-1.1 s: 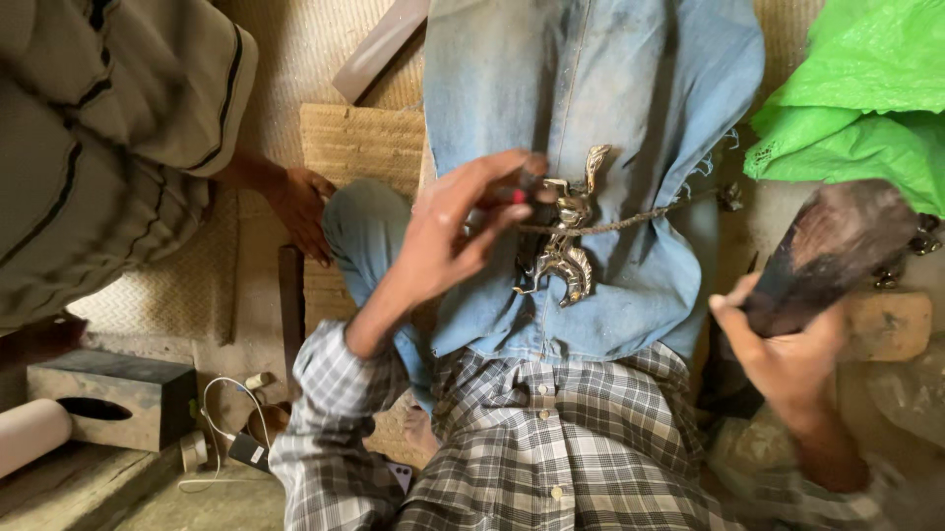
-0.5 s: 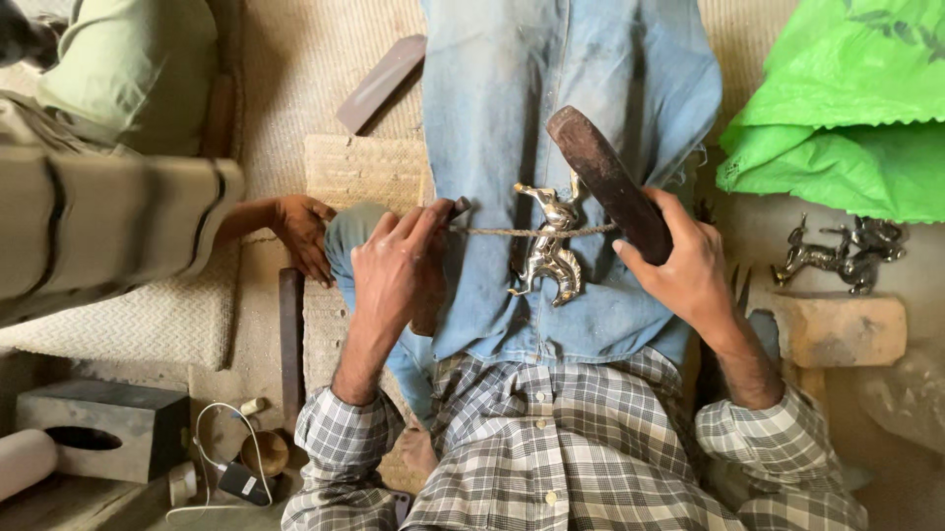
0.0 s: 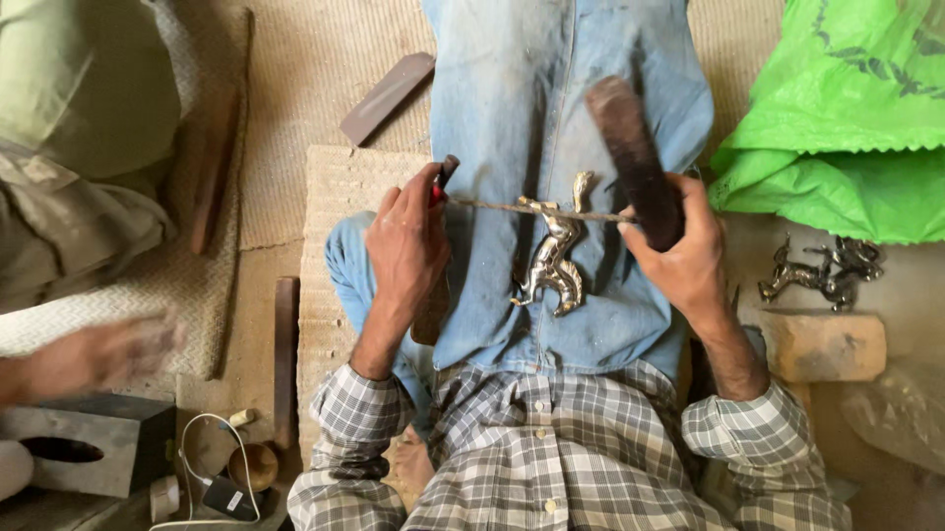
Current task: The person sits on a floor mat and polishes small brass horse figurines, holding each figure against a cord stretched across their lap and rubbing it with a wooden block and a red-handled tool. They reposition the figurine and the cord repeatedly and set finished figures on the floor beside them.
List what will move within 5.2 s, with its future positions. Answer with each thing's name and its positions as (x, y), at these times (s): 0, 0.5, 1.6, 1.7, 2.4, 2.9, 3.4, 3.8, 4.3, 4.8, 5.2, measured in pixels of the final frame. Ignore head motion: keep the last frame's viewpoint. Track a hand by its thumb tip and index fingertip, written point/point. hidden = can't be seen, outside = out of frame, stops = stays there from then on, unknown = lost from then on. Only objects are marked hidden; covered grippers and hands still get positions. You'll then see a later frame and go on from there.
dark wooden block: (636, 164) (733, 201) (785, 287) (795, 287) (709, 268) (763, 244) (736, 245) (790, 238) (792, 261) (781, 298) (807, 334)
red-handled metal tool: (439, 186) (445, 141) (603, 244) (601, 244) (605, 244) (606, 249) (610, 245) (607, 246) (601, 235) (615, 252) (614, 263)
brass horse figurine: (557, 248) (557, 248) (569, 261) (568, 261) (567, 261) (567, 266) (568, 266) (565, 264) (570, 266) (570, 273) (568, 275)
twisted cord: (543, 211) (479, 205) stops
left hand: (437, 207)/(440, 165) (461, 158)/(446, 113) (593, 261)/(637, 224) (591, 264)/(634, 222) (589, 262)/(635, 217) (578, 251)/(637, 222) (581, 250)/(640, 217) (587, 259)/(638, 220) (598, 250)/(639, 207) (604, 268)/(652, 234) (574, 257)/(648, 250)
right hand: (625, 222)/(659, 176) (659, 246)/(706, 220) (696, 331)/(736, 314) (704, 328)/(748, 309) (730, 316)/(770, 274) (721, 306)/(770, 248) (716, 309)/(739, 259) (721, 300)/(762, 256) (716, 312)/(778, 266) (691, 337)/(738, 317) (723, 344)/(823, 334)

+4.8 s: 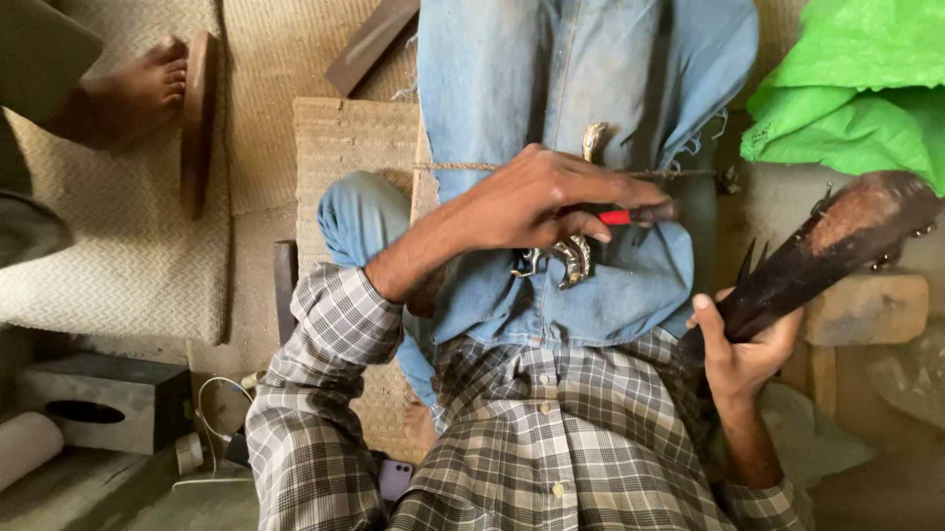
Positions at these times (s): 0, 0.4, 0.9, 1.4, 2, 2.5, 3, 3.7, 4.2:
dark wooden block: (812, 263) (840, 304) (730, 252) (771, 242) (720, 242) (818, 274) (801, 214) (780, 135) (710, 140)
red-handled metal tool: (620, 217) (619, 230) (617, 227) (618, 219) (616, 217) (567, 154) (559, 161) (574, 161) (579, 167)
brass horse figurine: (570, 240) (568, 242) (565, 240) (564, 236) (563, 234) (561, 213) (564, 211) (571, 213) (569, 221)
left hand: (608, 235)/(663, 196) (576, 222)/(658, 215) (598, 230)/(656, 214) (588, 225)/(656, 204) (563, 212)/(654, 203) (574, 174)/(582, 122) (569, 176)/(558, 123) (581, 173)/(575, 121) (586, 178)/(585, 129)
right hand: (706, 304)/(761, 283) (742, 314)/(858, 304) (728, 302)/(792, 265) (725, 293)/(778, 259) (721, 290)/(771, 257) (699, 280)/(750, 274) (704, 268)/(750, 261) (730, 229)/(811, 146) (790, 206)/(769, 120)

